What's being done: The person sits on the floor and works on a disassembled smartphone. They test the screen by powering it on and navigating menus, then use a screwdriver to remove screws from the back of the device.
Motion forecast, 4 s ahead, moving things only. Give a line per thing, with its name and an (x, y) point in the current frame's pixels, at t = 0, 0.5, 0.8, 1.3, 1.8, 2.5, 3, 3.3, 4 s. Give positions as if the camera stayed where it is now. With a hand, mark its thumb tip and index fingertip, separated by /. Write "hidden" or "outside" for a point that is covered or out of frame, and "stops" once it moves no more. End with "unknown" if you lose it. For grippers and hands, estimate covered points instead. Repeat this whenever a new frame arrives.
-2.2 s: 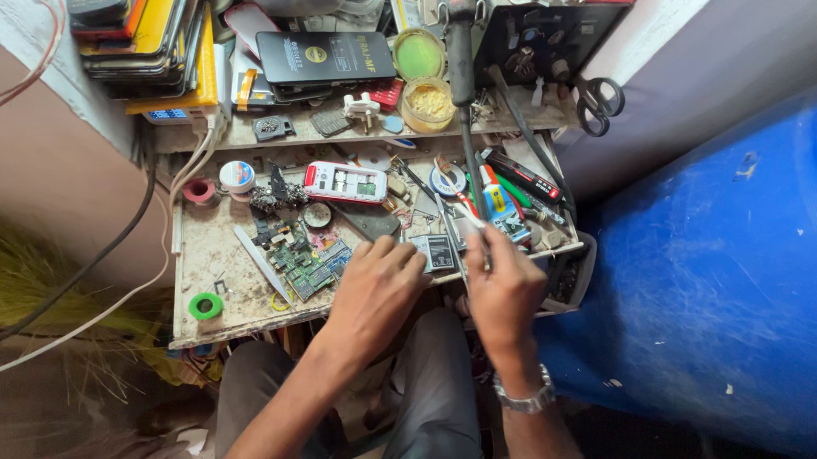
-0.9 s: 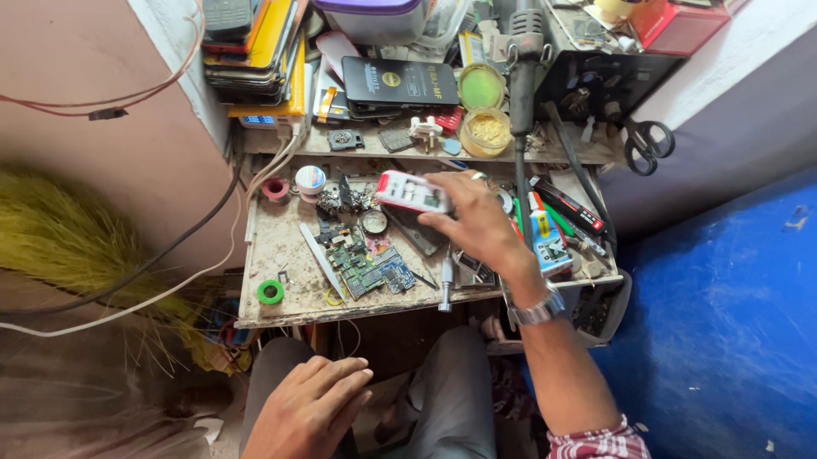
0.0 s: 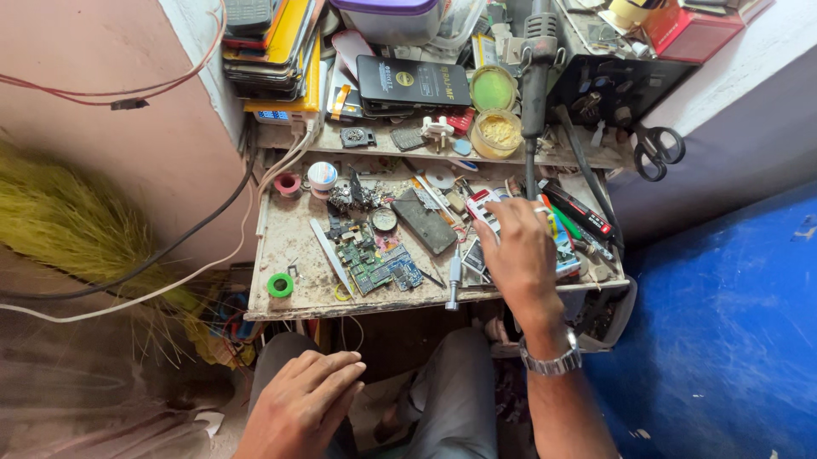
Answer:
red and white phone body: (492, 213) (474, 221) stops
small black and silver phone module: hidden hidden hidden hidden hidden hidden (356, 171) (368, 173) (324, 184)
small brush with white handle: (433, 195) (422, 190) (463, 174) (486, 220) hidden hidden hidden hidden hidden
left hand: (357, 389)/(359, 366) (354, 435)/(352, 411) (325, 441)/(318, 423) (310, 447)/(299, 434) (314, 440)/(302, 431) (370, 422)/(361, 411) (358, 420)/(352, 404) (337, 347)/(333, 334) (315, 181)/(319, 168)
right hand: (473, 224)/(488, 204) (431, 198)/(439, 197) (490, 179)/(494, 180) (494, 227)/(503, 215) (458, 213)/(462, 205) (422, 231)/(441, 208) (383, 175)/(387, 171) (399, 173)/(394, 175) (344, 193)/(340, 193)

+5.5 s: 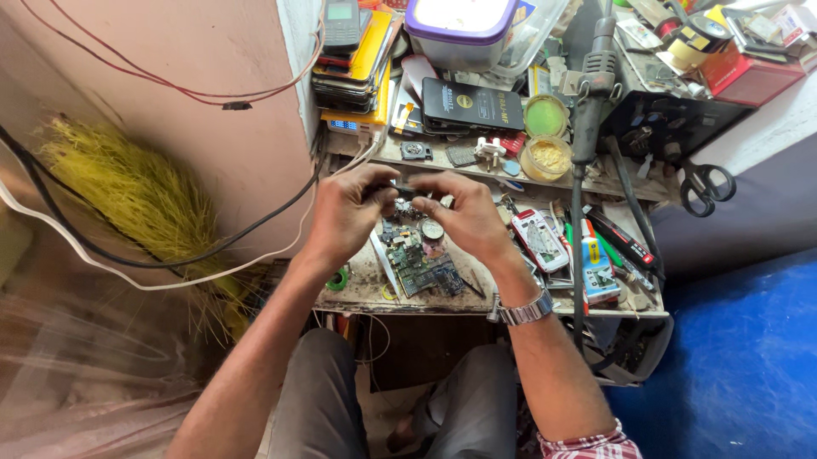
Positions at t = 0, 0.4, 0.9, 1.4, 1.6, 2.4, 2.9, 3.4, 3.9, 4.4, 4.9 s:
green spool: (337, 278) (337, 278) (337, 278) (337, 278) (334, 273) (339, 244) (342, 227) stops
green circuit board: (412, 266) (412, 266) (412, 266) (412, 266) (406, 260) (417, 248) (424, 249) stops
small black and silver phone module: (403, 191) (454, 157) (444, 158) (439, 150) stops
black plastic phone frame piece: (394, 233) (394, 233) (394, 233) (394, 233) (394, 233) (394, 233) (425, 228) (506, 188) (504, 196) (480, 206) (471, 207)
left hand: (392, 192)/(395, 174) (375, 200)/(368, 174) (319, 293)/(314, 276) (328, 306)/(324, 281) (345, 288)/(337, 253) (350, 244)/(355, 217) (354, 248)/(353, 223) stops
right hand: (412, 204)/(410, 181) (458, 168)/(465, 162) (451, 149)/(452, 152) (441, 254)/(449, 238) (398, 293)/(429, 255) (421, 264)/(437, 247) (437, 236)/(450, 231) (526, 207)/(503, 222) (507, 212)/(501, 226) (500, 208)/(507, 216) (513, 204)/(519, 209)

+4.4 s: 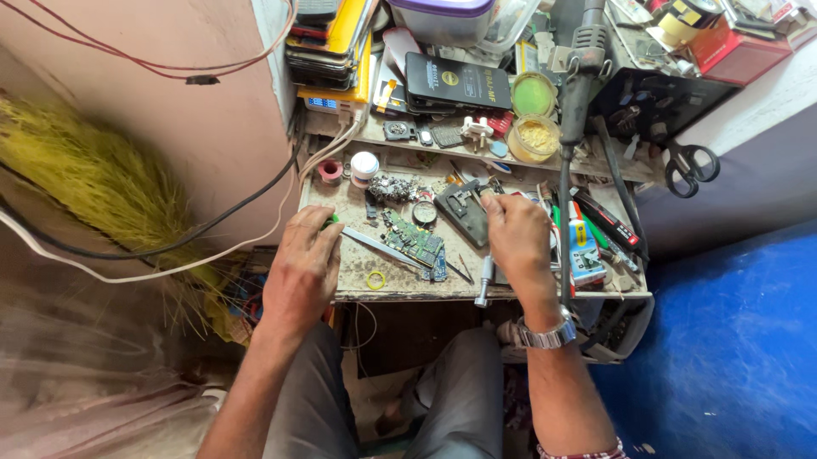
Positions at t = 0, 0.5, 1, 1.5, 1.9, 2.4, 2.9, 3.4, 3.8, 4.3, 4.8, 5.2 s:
small black strip component: (371, 208) (371, 208) (371, 208) (362, 208) (377, 200) (432, 181) (457, 208) (452, 203) stops
right hand: (484, 196)/(491, 203) (498, 193)/(504, 198) (488, 194)/(480, 186) (364, 221)/(380, 218) (387, 209)/(386, 214) (447, 193)/(447, 201) (467, 202)/(470, 202) (501, 189)/(503, 184) (460, 209)/(467, 204) (484, 194)/(490, 186) (476, 195)/(479, 186) (537, 174)/(530, 162)

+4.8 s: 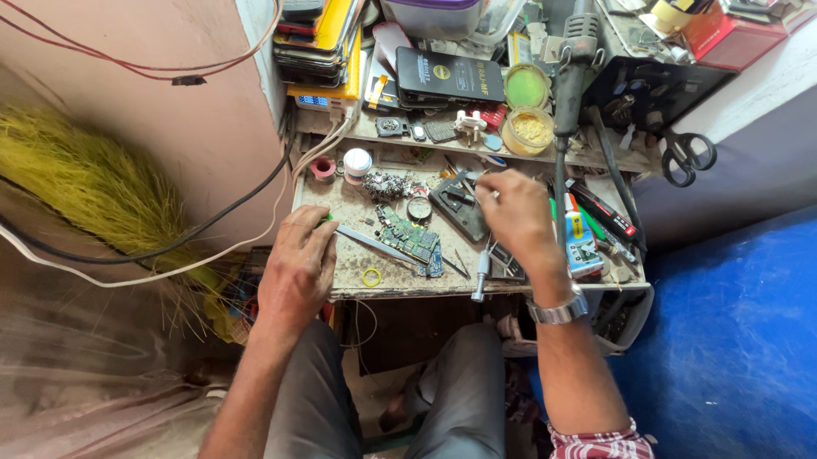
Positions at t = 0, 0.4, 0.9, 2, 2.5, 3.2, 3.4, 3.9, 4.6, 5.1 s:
smartphone with printed screen film: (449, 74) (449, 74) (449, 74) (433, 68) (431, 68) (434, 58) (440, 64) (453, 109) (378, 271) (369, 276)
plastic tub with purple lid: (434, 15) (434, 15) (434, 15) (434, 15) (434, 15) (434, 15) (434, 15) (434, 15) (434, 15) outside
left hand: (334, 242)/(334, 220) (333, 243)/(333, 220) (328, 243)/(328, 221) (327, 244)/(326, 219) (327, 244)/(325, 219) (327, 246)/(325, 219) (326, 245)/(324, 219) (330, 240)/(324, 215) (341, 284)/(347, 267) (335, 288)/(340, 272)
right hand: (478, 189)/(481, 180) (540, 169)/(533, 156) (529, 169)/(523, 158) (457, 98)/(442, 43) (451, 107)/(436, 40) (452, 106)/(441, 26) (459, 111)/(446, 33) (471, 153)/(456, 79) (434, 81)/(447, 50) outside

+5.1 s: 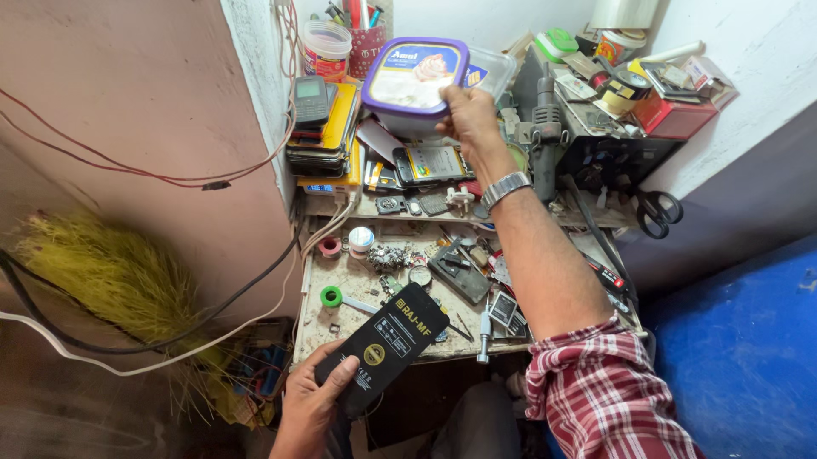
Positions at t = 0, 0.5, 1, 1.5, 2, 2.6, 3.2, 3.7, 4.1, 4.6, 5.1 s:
smartphone with printed screen film: (382, 347) (384, 349) (388, 350) (384, 407) outside outside outside outside outside stops
plastic tub with purple lid: (416, 80) (475, 40) (495, 41) hidden hidden hidden hidden hidden hidden hidden hidden
left hand: (350, 360)/(355, 345) (356, 362)/(359, 345) (359, 360)/(362, 346) (343, 427)/(348, 400) outside outside outside outside outside outside outside
right hand: (443, 89)/(442, 97) (485, 33)/(477, 44) (500, 48)/(486, 78) outside outside outside outside outside outside outside outside

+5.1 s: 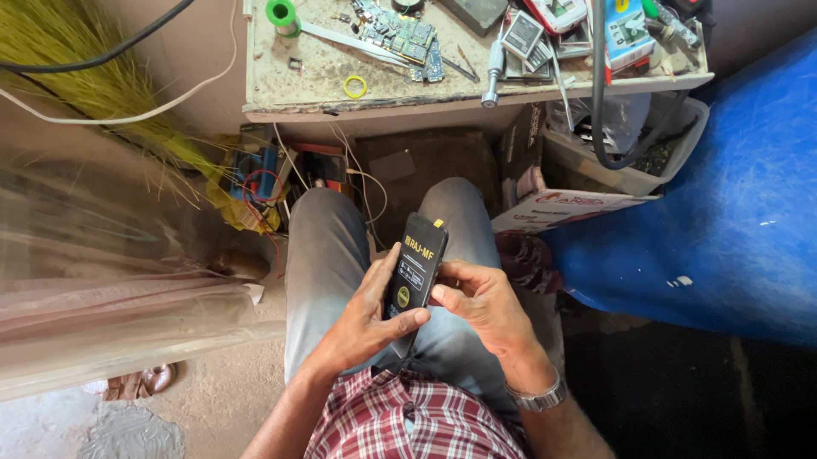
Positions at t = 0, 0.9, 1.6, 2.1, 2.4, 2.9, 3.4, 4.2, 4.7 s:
smartphone with printed screen film: (412, 280) (409, 273) (399, 263) (416, 276) (411, 269) (411, 272) (405, 271) (393, 261) (399, 265)
left hand: (428, 317)/(399, 243) (423, 299)/(376, 237) (366, 273)/(378, 255) (352, 273)/(367, 254) (375, 290)/(393, 271) (374, 288)/(391, 269) (364, 249)/(414, 246) (351, 237)/(412, 226) (363, 241)/(414, 232)
right hand: (438, 291)/(425, 270) (445, 267)/(425, 261) (425, 245)/(412, 236) (441, 263)/(418, 256) (439, 258)/(414, 251) (442, 264)/(417, 256) (436, 257)/(412, 260) (414, 329)/(421, 289) (432, 264)/(424, 262)

